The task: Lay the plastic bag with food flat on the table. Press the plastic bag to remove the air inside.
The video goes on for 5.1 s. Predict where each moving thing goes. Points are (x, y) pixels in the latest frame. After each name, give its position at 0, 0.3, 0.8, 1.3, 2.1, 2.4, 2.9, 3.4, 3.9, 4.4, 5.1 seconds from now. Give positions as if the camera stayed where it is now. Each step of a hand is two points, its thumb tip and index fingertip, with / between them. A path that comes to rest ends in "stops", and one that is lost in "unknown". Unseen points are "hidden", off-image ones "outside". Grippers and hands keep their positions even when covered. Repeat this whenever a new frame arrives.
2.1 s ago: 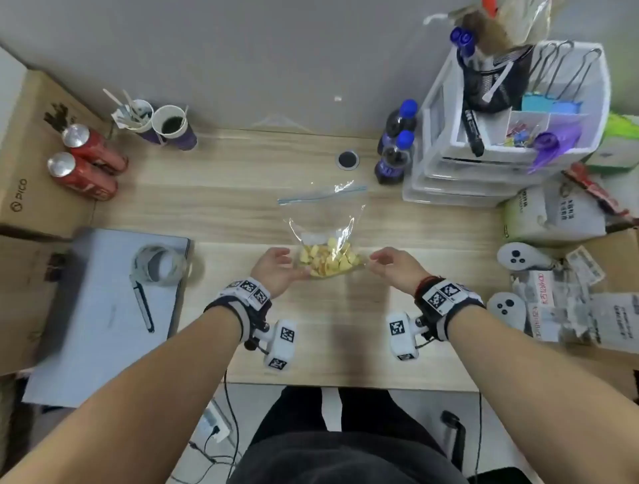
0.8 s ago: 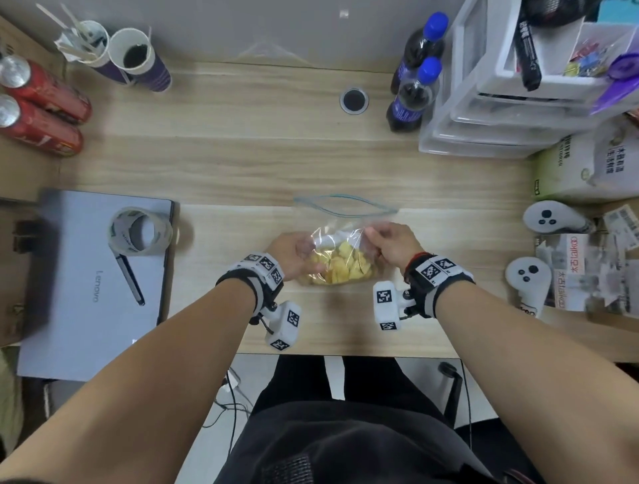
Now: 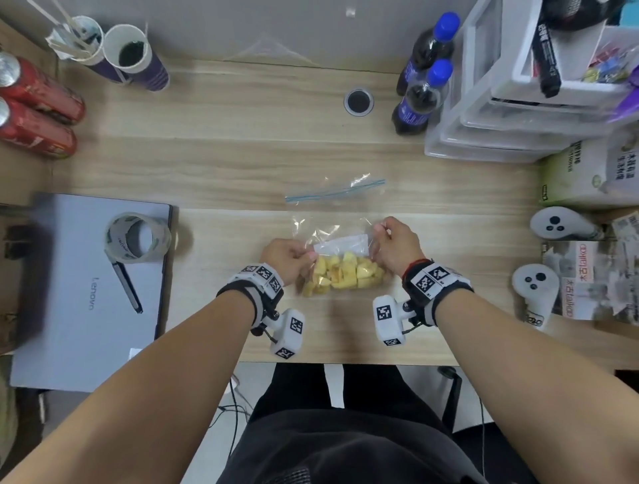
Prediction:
left hand: (315, 254)/(314, 263) (303, 230)/(287, 226) (337, 257)/(330, 226) (331, 236)/(334, 206) (333, 224)/(327, 231) (315, 253)/(311, 251) (310, 247)/(302, 234) (326, 244)/(336, 209) (320, 245)/(336, 208) (311, 244)/(320, 200) (310, 248)/(293, 253)
right hand: (378, 224)/(373, 233) (381, 221)/(388, 218) (347, 245)/(353, 214) (351, 229)/(354, 193) (354, 213)/(356, 227) (363, 247)/(363, 244) (352, 261)/(387, 233) (364, 241)/(393, 221) (356, 234)/(350, 201) (366, 226)/(390, 203) (373, 241)/(395, 235)

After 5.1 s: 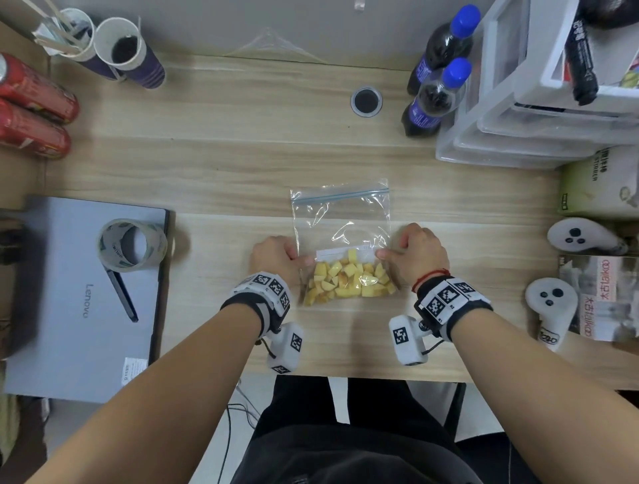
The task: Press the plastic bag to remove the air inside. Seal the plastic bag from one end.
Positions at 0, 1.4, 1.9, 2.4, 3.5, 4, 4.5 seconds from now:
left hand: (312, 257)/(294, 261) (355, 250)/(356, 217) (356, 242)/(357, 213) (310, 193)/(291, 183) (305, 190)/(300, 190) stops
right hand: (378, 250)/(402, 244) (368, 209)/(392, 201) (349, 201)/(350, 200) (362, 194)/(364, 193) (310, 189)/(311, 189) (315, 188)/(317, 189) (331, 186)/(332, 189)

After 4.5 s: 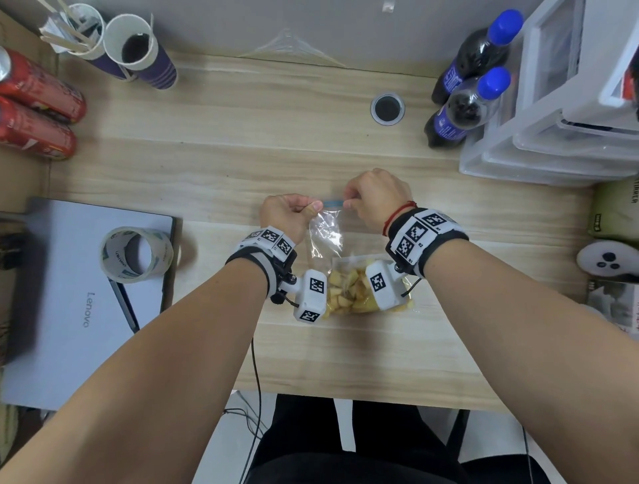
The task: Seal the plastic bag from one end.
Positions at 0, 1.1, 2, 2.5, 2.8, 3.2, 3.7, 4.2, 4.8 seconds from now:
clear zip bag of yellow food chunks: (357, 253) (366, 253) (369, 250) (373, 249) (379, 250) (377, 249) (374, 250) stops
left hand: (321, 200)/(317, 201) (327, 198)/(319, 199) (328, 196)/(322, 198) (371, 185)/(354, 164) (392, 192)/(378, 200) (389, 193)/(381, 194) (376, 190)/(372, 193) (371, 193)/(369, 195) (363, 189)/(360, 193)
right hand: (346, 198)/(348, 201) (409, 202)/(409, 201) (399, 200)/(401, 201) (393, 196)/(398, 197) (394, 195)/(399, 197) (394, 198)/(397, 200) (399, 196)/(402, 199) (387, 196)/(390, 197) (381, 195)/(383, 196)

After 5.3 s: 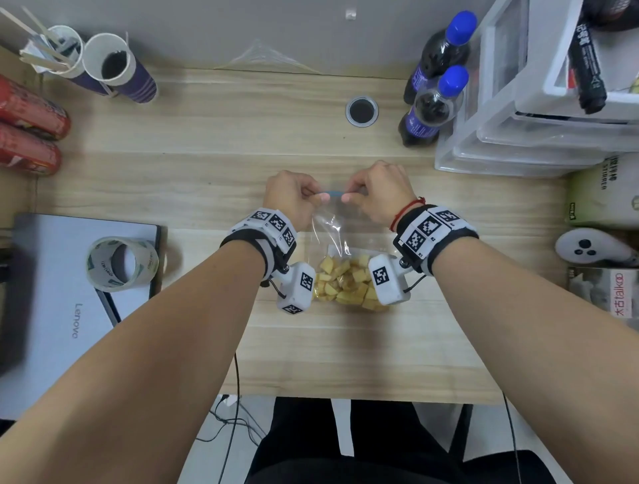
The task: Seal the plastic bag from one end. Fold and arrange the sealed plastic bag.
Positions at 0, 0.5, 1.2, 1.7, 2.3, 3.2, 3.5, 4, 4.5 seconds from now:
clear zip bag of yellow food chunks: (350, 247) (346, 246) (347, 246) (351, 243) (352, 235) (350, 217) (346, 211) (346, 225) (340, 223)
left hand: (326, 195)/(320, 195) (319, 191)/(318, 193) (327, 191)/(325, 195) (322, 186)/(321, 190) (316, 173)/(319, 184) (302, 197)/(297, 210) (304, 186)/(299, 196) (305, 212)/(307, 205) (299, 216)/(309, 222)
right hand: (341, 194)/(347, 195) (331, 192)/(335, 192) (342, 191)/(348, 190) (362, 188)/(375, 192) (383, 185)/(389, 189) (384, 206)/(382, 205) (377, 192)/(387, 202) (395, 212)/(375, 209) (365, 215)/(370, 224)

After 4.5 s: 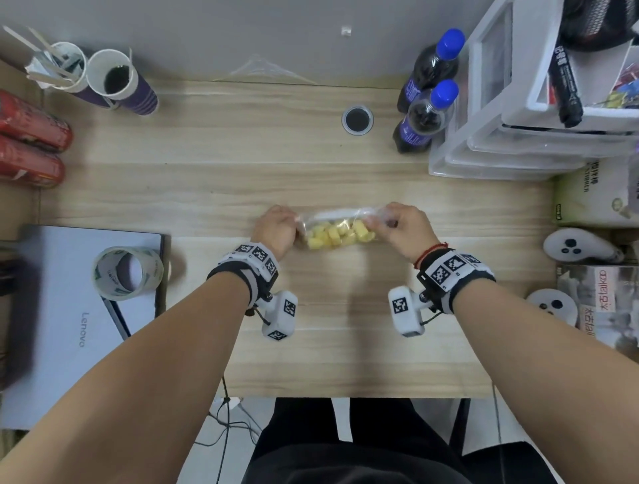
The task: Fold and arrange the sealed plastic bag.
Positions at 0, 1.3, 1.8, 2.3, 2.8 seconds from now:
clear zip bag of yellow food chunks: (339, 229) (345, 217) (348, 217) stops
left hand: (299, 222)/(309, 228) (313, 229)/(308, 238) (311, 235)/(306, 234) (327, 240)/(300, 244) (340, 235)/(312, 196)
right hand: (363, 220)/(368, 228) (375, 232)/(382, 230) (385, 235)/(390, 239) (396, 226)/(404, 219) (372, 221)/(398, 200)

